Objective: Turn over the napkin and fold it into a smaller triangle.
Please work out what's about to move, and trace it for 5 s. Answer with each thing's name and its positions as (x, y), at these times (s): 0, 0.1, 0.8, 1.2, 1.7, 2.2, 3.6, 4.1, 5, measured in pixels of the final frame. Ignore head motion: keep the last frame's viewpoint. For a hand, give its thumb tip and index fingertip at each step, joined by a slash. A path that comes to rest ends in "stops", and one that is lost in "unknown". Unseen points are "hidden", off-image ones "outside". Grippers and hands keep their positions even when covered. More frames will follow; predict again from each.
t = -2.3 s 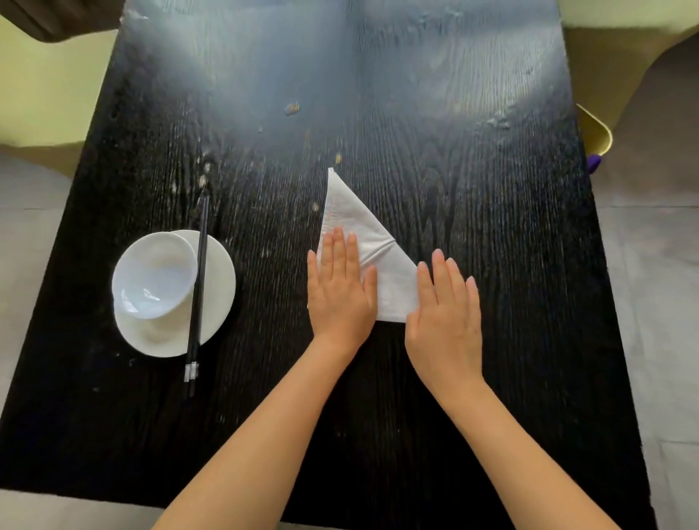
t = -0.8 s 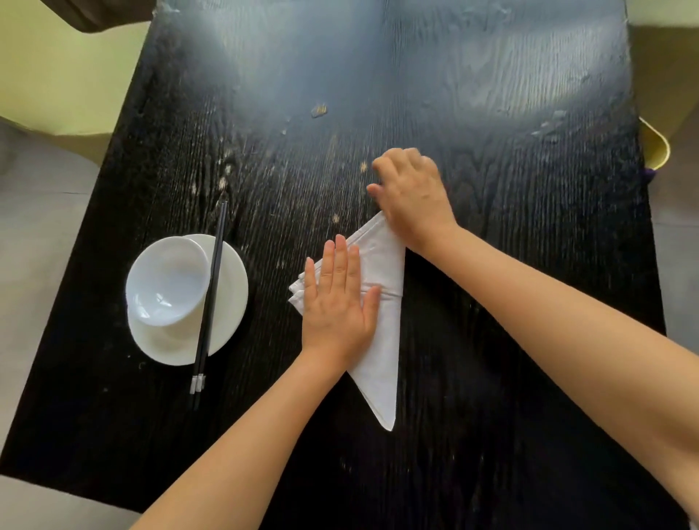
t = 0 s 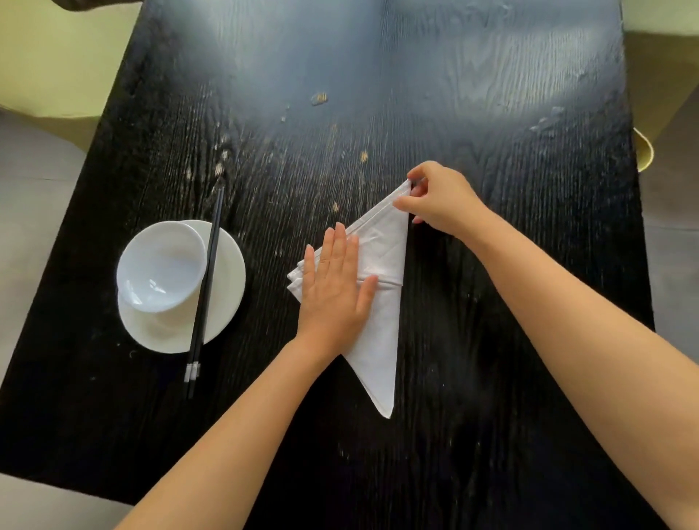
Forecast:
white cloth napkin: (380, 288) (369, 287) (360, 282) (355, 312) (360, 311) (363, 309) (403, 322) (418, 322) (410, 314)
left hand: (371, 271)/(347, 228) (346, 271)/(326, 227) (298, 276)/(292, 262) (290, 276)/(293, 271) (289, 280)/(291, 272) (289, 308)/(293, 297) (393, 305)/(379, 304) (400, 337)/(412, 334) (362, 298)/(343, 273)
right hand: (398, 197)/(407, 179) (401, 203)/(406, 179) (376, 186)/(374, 180) (369, 300)/(369, 303) (399, 390)/(388, 385) (429, 374)/(424, 367) (466, 348)/(476, 347) (451, 325)/(443, 312) (461, 330)/(495, 326)

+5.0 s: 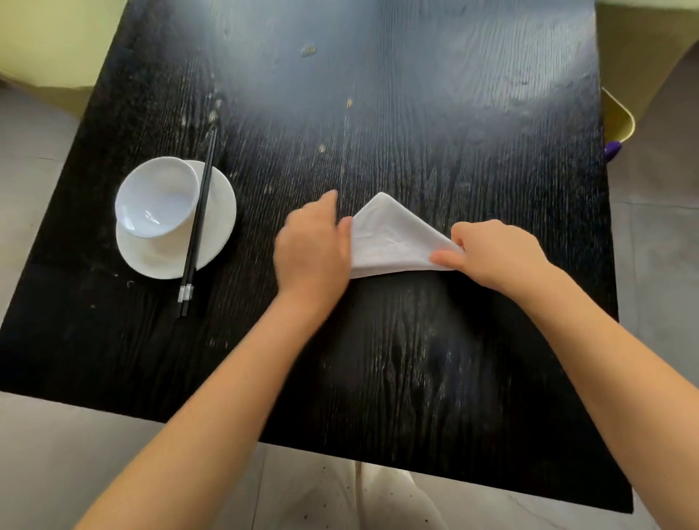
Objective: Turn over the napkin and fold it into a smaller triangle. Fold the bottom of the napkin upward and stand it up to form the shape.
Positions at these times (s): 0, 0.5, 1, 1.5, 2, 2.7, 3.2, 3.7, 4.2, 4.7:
white cloth napkin: (388, 239) (376, 240) (394, 247) (442, 180) (388, 238) (396, 243) (389, 238) (382, 224) (362, 223) (361, 211)
left hand: (342, 222)/(326, 202) (361, 247)/(339, 216) (380, 223)/(360, 200) (406, 161)/(409, 139) (368, 255)/(373, 243) (361, 247)/(363, 251) (359, 248)/(365, 243) (362, 250)/(369, 248) (346, 268)/(346, 227) (323, 241)/(327, 222)
right hand: (435, 254)/(466, 251) (388, 236)/(389, 201) (435, 248)/(440, 211) (481, 205)/(475, 176) (421, 256)/(401, 237) (448, 249)/(448, 210) (461, 234)/(461, 230) (446, 211)/(457, 205) (443, 206)/(429, 193) (430, 228)/(424, 232)

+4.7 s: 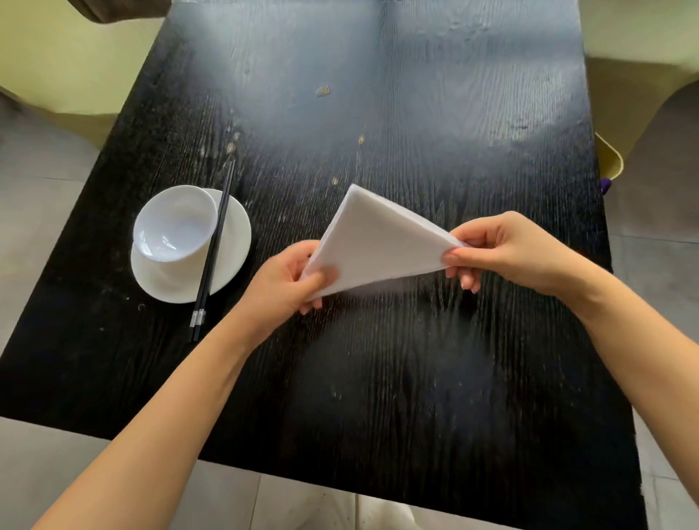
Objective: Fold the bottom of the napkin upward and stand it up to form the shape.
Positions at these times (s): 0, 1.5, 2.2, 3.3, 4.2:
white cloth napkin: (377, 243) (315, 234) (327, 237) stops
left hand: (340, 271)/(343, 252) (305, 298)/(301, 293) (308, 307)/(300, 300) (320, 306)/(315, 309) (328, 319)/(316, 320)
right hand: (443, 261)/(437, 264) (351, 226)/(355, 220) (319, 167)/(335, 186) (386, 207)/(392, 201) (402, 197)/(391, 179)

